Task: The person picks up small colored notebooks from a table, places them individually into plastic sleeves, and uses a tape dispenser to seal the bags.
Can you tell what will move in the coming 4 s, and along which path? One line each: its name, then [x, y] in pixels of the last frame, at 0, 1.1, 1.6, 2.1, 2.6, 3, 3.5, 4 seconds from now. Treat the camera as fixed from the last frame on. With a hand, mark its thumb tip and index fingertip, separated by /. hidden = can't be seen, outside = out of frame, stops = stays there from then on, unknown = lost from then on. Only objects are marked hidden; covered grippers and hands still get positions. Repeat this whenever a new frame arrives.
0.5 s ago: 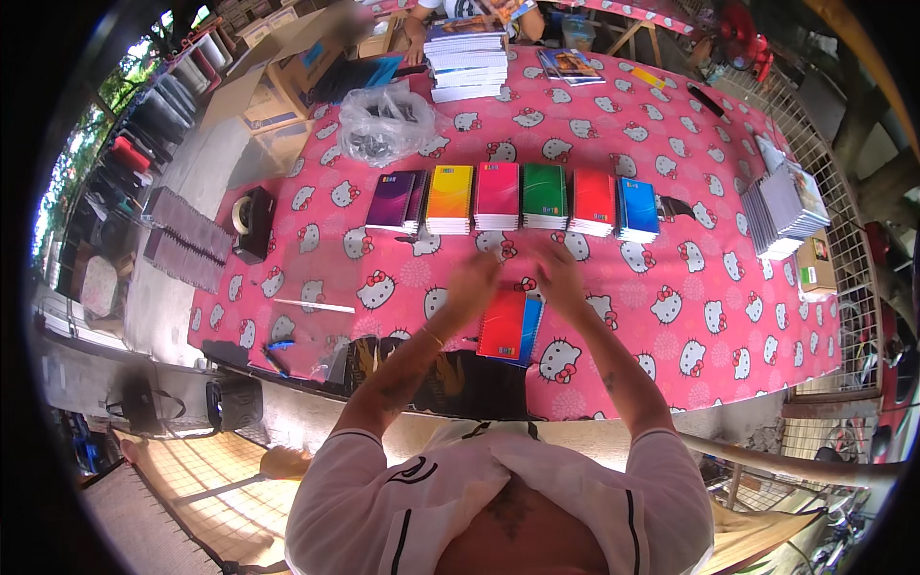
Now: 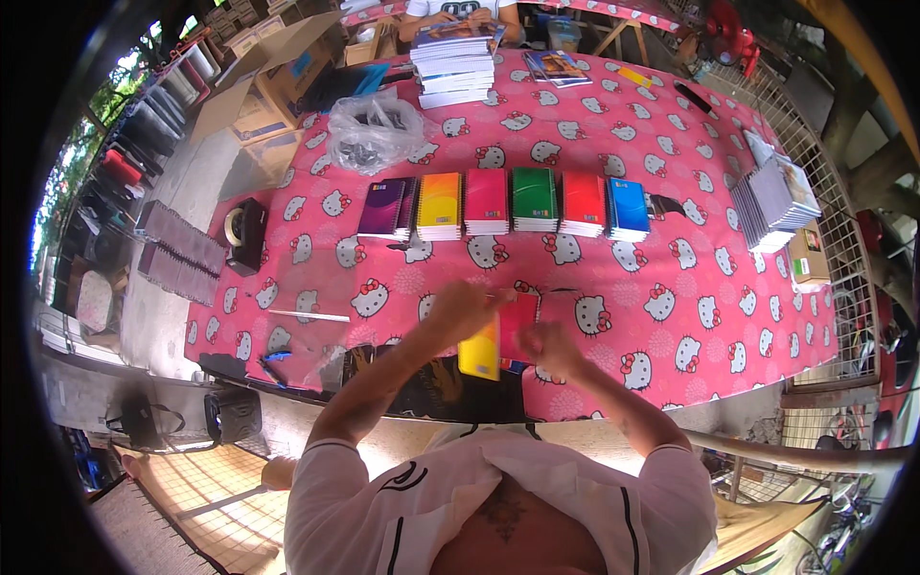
yellow spiral notebook: [480, 345] [481, 368] [481, 368] [481, 368] [481, 368] hidden hidden hidden
pink spiral notebook: [486, 196] [491, 193] [512, 334] [517, 360] hidden hidden hidden hidden
yellow spiral notebook: [438, 200] [441, 195] [473, 267] [506, 335] [506, 335] [485, 338] hidden hidden
purple spiral notebook: [382, 207] [382, 207] [382, 207] [382, 207] [476, 323] [493, 305] [449, 379] [447, 341]
left hand: [491, 292]/[477, 290] [448, 230]/[451, 208] [436, 244]/[438, 235] [417, 260]/[399, 243] [482, 285]/[496, 276] [467, 333]/[465, 298] [440, 383]/[443, 348] [456, 375]/[442, 315]
right hand: [529, 328]/[523, 307] [492, 225]/[486, 205] [546, 318]/[520, 314] [538, 327]/[554, 306] [534, 317]/[536, 308] [486, 329]/[510, 316] [501, 363]/[488, 331] [441, 371]/[487, 319]

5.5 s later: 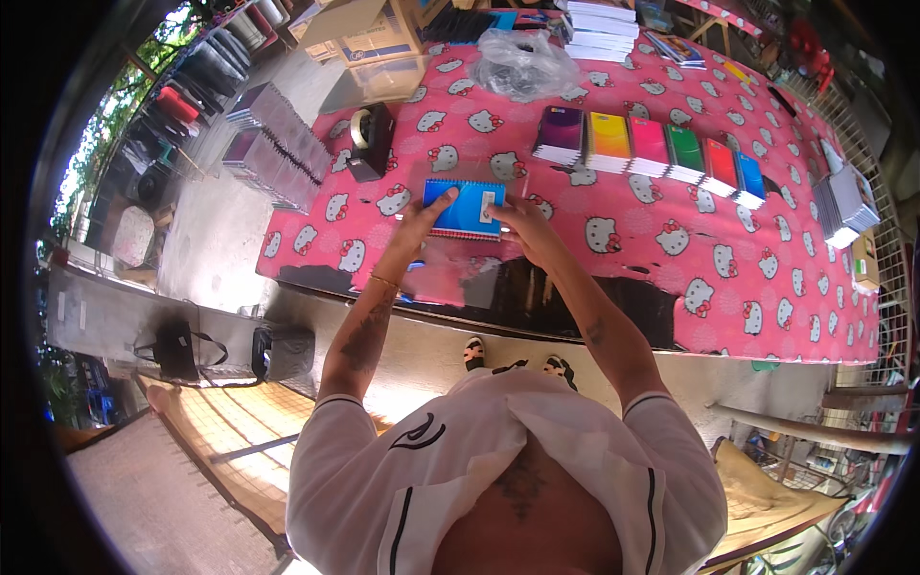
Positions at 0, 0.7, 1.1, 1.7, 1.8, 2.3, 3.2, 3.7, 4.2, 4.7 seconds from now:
clear plastic sleeve: [460, 244] [460, 244] [431, 248] [424, 224] [440, 220] [437, 207] stops
blue-handled pliers: [408, 282] [408, 282] [364, 265] [353, 259] [351, 259] [341, 254] stops
left hand: [447, 196]/[444, 204] [434, 198]/[422, 213] [372, 273]/[365, 261] [405, 206]/[407, 215] [407, 202]/[410, 213] [439, 167]/[441, 166] [439, 204]/[444, 200] [437, 221]/[444, 211] [356, 178]/[351, 172] [348, 184]/[348, 186]
right hand: [487, 211]/[487, 206] [475, 214]/[484, 220] [462, 284]/[460, 277] [444, 254]/[449, 233] [454, 243]/[465, 217] [413, 256]/[424, 224] [420, 257]/[422, 225] [432, 243]/[443, 210] [453, 246]/[454, 220] [453, 246]/[453, 221]

